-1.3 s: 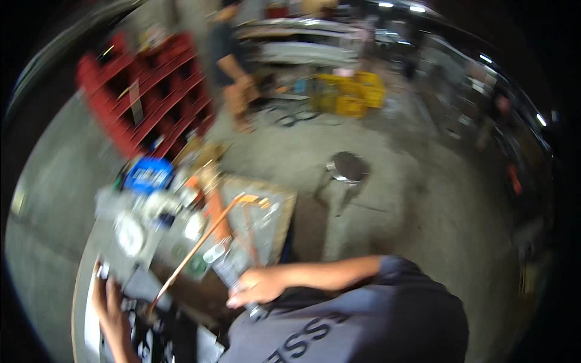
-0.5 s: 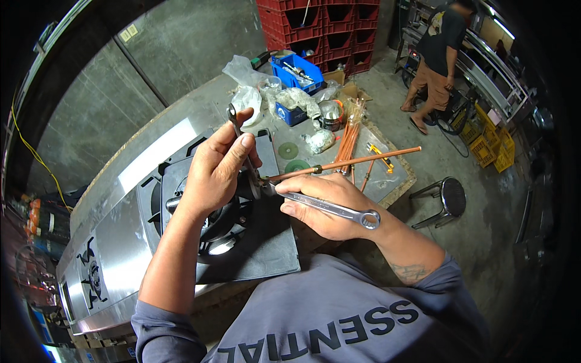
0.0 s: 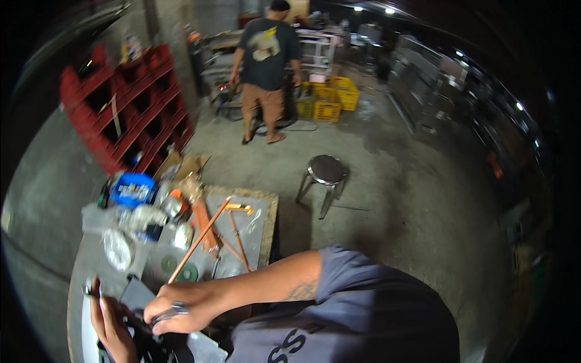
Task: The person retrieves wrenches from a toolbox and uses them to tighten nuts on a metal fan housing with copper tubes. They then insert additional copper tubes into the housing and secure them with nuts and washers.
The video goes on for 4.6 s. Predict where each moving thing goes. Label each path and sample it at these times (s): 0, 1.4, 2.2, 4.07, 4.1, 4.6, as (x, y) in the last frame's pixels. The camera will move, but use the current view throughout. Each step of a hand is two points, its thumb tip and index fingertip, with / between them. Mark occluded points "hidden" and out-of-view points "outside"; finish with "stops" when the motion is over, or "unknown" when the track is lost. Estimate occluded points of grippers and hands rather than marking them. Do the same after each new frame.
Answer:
large silver combination wrench: (169, 313) (201, 331) (177, 288) (160, 317) (160, 320) (98, 252)
smaller steel combination wrench: (95, 295) (127, 319) (129, 314) (102, 300) (103, 301) (106, 304)
left hand: (104, 295)/(97, 276) (128, 312)/(118, 292) (120, 306)/(129, 304) (109, 303)/(120, 303) (108, 302)/(118, 302) (113, 302)/(127, 306)
right hand: (164, 332)/(161, 324) (186, 330)/(172, 323) (152, 303)/(149, 295) (147, 320)/(149, 314) (144, 317)/(143, 310) (102, 263)/(94, 229)

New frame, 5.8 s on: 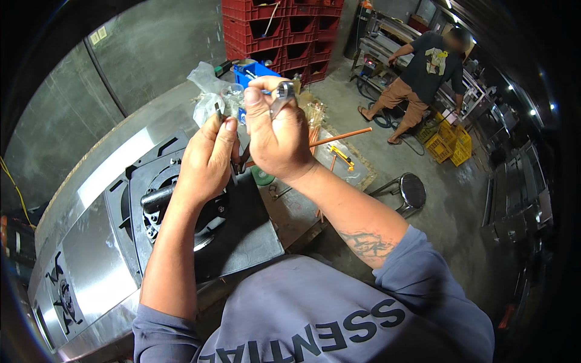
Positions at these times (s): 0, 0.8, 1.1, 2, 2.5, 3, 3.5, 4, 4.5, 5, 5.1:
large silver combination wrench: (271, 113) (212, 106) (269, 59) (248, 108) (244, 82) (229, 98) (367, 108) (334, 181) (324, 177) stops
smaller steel combination wrench: (225, 132) (195, 135) (200, 128) (218, 109) (239, 99) (198, 134) (192, 173) (272, 184) (315, 189) stops
left hand: (229, 123)/(233, 136) (221, 126)/(225, 138) (227, 123)/(225, 133) (236, 118)/(233, 128) (241, 117)/(236, 125) (223, 111)/(230, 126) (351, 98)/(326, 61) (259, 175)/(256, 151) (299, 172)/(298, 147) (329, 273)/(319, 266) (330, 283)/(318, 278)
right hand: (248, 96)/(250, 91) (212, 126)/(215, 124) (253, 56)/(252, 70) (234, 82)/(237, 80) (229, 104)/(232, 104) (218, 84)/(219, 90) (355, 107)/(328, 109) (332, 192)/(330, 185) (292, 133)/(290, 130) (275, 122)/(273, 116) (272, 133)/(268, 126)

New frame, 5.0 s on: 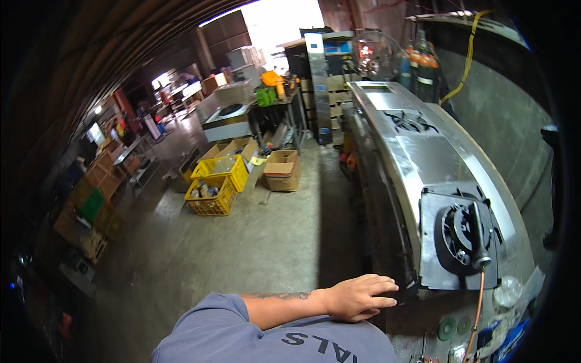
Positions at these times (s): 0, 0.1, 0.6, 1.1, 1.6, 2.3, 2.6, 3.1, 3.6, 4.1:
roll of white thread seal tape: hidden hidden hidden (315, 304) (327, 332) outside outside outside hidden hidden
left hand: (375, 312)/(393, 302) (366, 309)/(383, 299) (294, 288)/(303, 280) (284, 292)/(306, 275) (327, 324)/(330, 321) (400, 336)/(402, 333) (428, 353)/(440, 344) outside outside outside
right hand: (474, 355)/(479, 355) (469, 349)/(475, 347) (396, 330)/(403, 323) (302, 317)/(312, 308) (322, 339)/(327, 329) outside/(400, 354) outside outside outside outside

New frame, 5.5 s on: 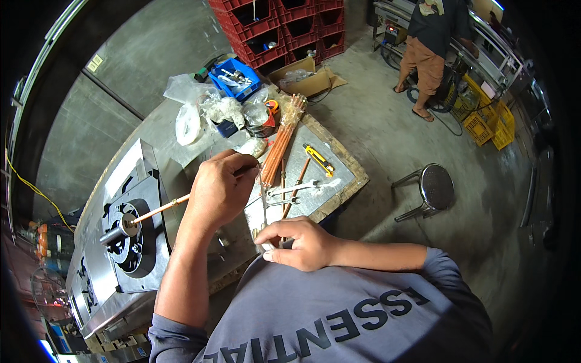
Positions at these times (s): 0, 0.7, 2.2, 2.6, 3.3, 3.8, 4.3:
roll of white thread seal tape: (267, 243) (288, 255) (284, 214) (283, 214) (269, 186) (247, 134) (238, 142)
left hand: (253, 170)/(254, 165) (256, 172)/(257, 165) (285, 233)/(281, 200) (272, 212)/(273, 196) (269, 202)/(250, 180) (248, 173)/(237, 159) (249, 162)/(240, 155)
right hand: (265, 254)/(256, 240) (291, 286)/(285, 252) (295, 234)/(290, 198) (287, 235)/(279, 198) (264, 184)/(268, 183) (264, 146)/(258, 147) (281, 165)/(268, 160)

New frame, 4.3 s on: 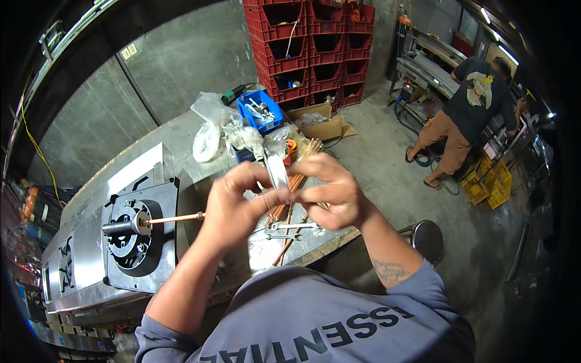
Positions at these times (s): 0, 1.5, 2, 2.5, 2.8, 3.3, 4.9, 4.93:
roll of white thread seal tape: (277, 174) (292, 201) (285, 238) (286, 215) (283, 201) (278, 175) (293, 227) (293, 227)
left hand: (285, 194)/(276, 186) (275, 213)/(269, 197) (290, 246)/(285, 223) (281, 239)/(282, 219) (288, 217)/(286, 205) (280, 222)/(267, 205) (287, 217)/(283, 213) (287, 218)/(283, 212)
right hand: (308, 202)/(300, 196) (294, 220)/(295, 187) (297, 263)/(297, 250) (282, 218)/(280, 203) (282, 215)/(279, 205) (281, 192)/(271, 169) (291, 224)/(285, 222) (290, 221)/(286, 220)

